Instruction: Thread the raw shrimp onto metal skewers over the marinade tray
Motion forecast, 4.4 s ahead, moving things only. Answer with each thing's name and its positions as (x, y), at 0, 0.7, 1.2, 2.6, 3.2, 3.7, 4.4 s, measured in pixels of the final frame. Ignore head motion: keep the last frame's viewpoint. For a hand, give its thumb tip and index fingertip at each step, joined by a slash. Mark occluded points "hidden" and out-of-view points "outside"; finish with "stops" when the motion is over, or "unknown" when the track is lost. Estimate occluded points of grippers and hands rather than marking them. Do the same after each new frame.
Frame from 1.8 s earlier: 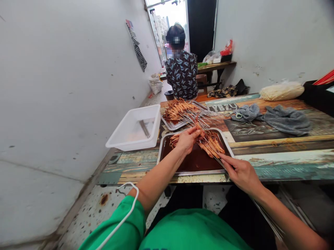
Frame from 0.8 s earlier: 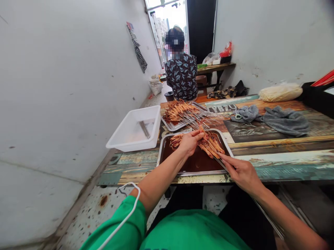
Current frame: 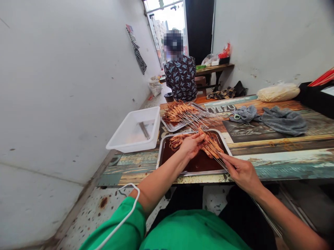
left hand: (205, 135)/(205, 135) (207, 138)/(206, 138) (204, 134)/(202, 134) (206, 137)/(205, 138) (209, 139)/(208, 141) (210, 140)/(209, 142) (212, 138)/(210, 141)
right hand: (225, 161)/(217, 153) (225, 161)/(217, 153) (226, 162)/(218, 154) (226, 162)/(219, 155) (225, 163)/(218, 155) (225, 162)/(218, 155) (227, 176)/(237, 188)

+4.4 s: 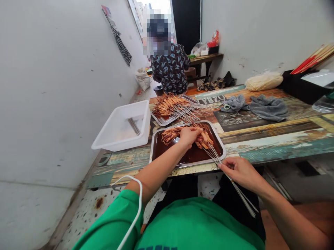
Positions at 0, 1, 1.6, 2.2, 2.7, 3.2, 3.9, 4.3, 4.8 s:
right hand: (219, 164)/(228, 174) (223, 158)/(224, 166) (221, 159)/(225, 168) (220, 160)/(224, 169) (222, 161)/(223, 168) (223, 160)/(227, 169) (223, 157)/(223, 165) (218, 171)/(223, 173) (233, 171)/(226, 159)

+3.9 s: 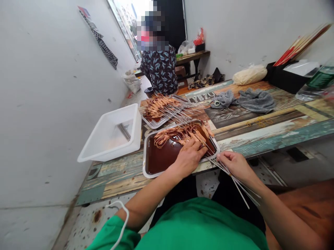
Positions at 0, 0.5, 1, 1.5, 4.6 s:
left hand: (202, 154)/(207, 149) (198, 153)/(201, 149) (164, 146)/(169, 138) (165, 147)/(169, 141) (167, 136)/(168, 128)
right hand: (216, 155)/(218, 162) (213, 170)/(218, 170) (228, 168)/(220, 156) (225, 167)/(217, 155) unknown

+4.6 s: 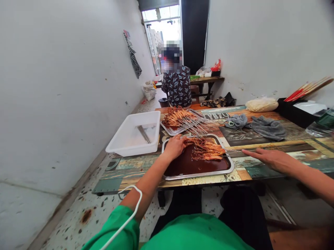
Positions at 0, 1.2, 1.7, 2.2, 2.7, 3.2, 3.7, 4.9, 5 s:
handful of metal skewers: hidden hidden (142, 134) (139, 125) (197, 146) (203, 155) (207, 159) (209, 156) (213, 150)

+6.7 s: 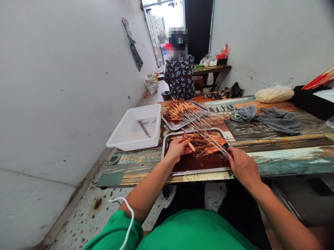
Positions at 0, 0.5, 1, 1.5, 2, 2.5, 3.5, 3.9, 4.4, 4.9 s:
single raw shrimp: (190, 145) (190, 137) (190, 140) (192, 141) (190, 152) (189, 149) (196, 145) (197, 146) (191, 139) (186, 134)
left hand: (189, 140)/(190, 141) (188, 137)/(191, 135) (189, 137)/(193, 136) (192, 138)/(194, 138) (191, 145)/(189, 153) (190, 152)/(186, 154) (198, 144)/(197, 144) (197, 142)/(197, 141) (192, 141)/(191, 140) (188, 135)/(188, 134)
right hand: (228, 155)/(228, 151) (228, 156)/(223, 150) (227, 155)/(225, 153) (227, 155)/(224, 152) (226, 156)/(223, 152) (226, 157)/(224, 155) (227, 154)/(227, 154) (227, 155)/(222, 148) (229, 159)/(218, 151) (228, 159)/(217, 152)

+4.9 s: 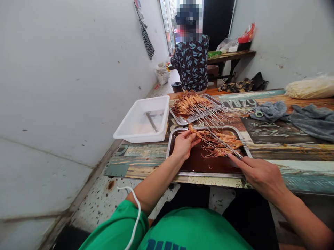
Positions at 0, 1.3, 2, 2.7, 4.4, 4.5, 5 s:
single raw shrimp: (195, 132) (194, 131) (197, 133) (199, 133) (206, 137) (207, 137) (210, 140)
left hand: (197, 134)/(197, 132) (199, 133)/(199, 132) (202, 135)/(202, 134) (202, 136)/(203, 135) (202, 134)/(202, 133) (202, 133)/(202, 133) (206, 136)/(207, 136)

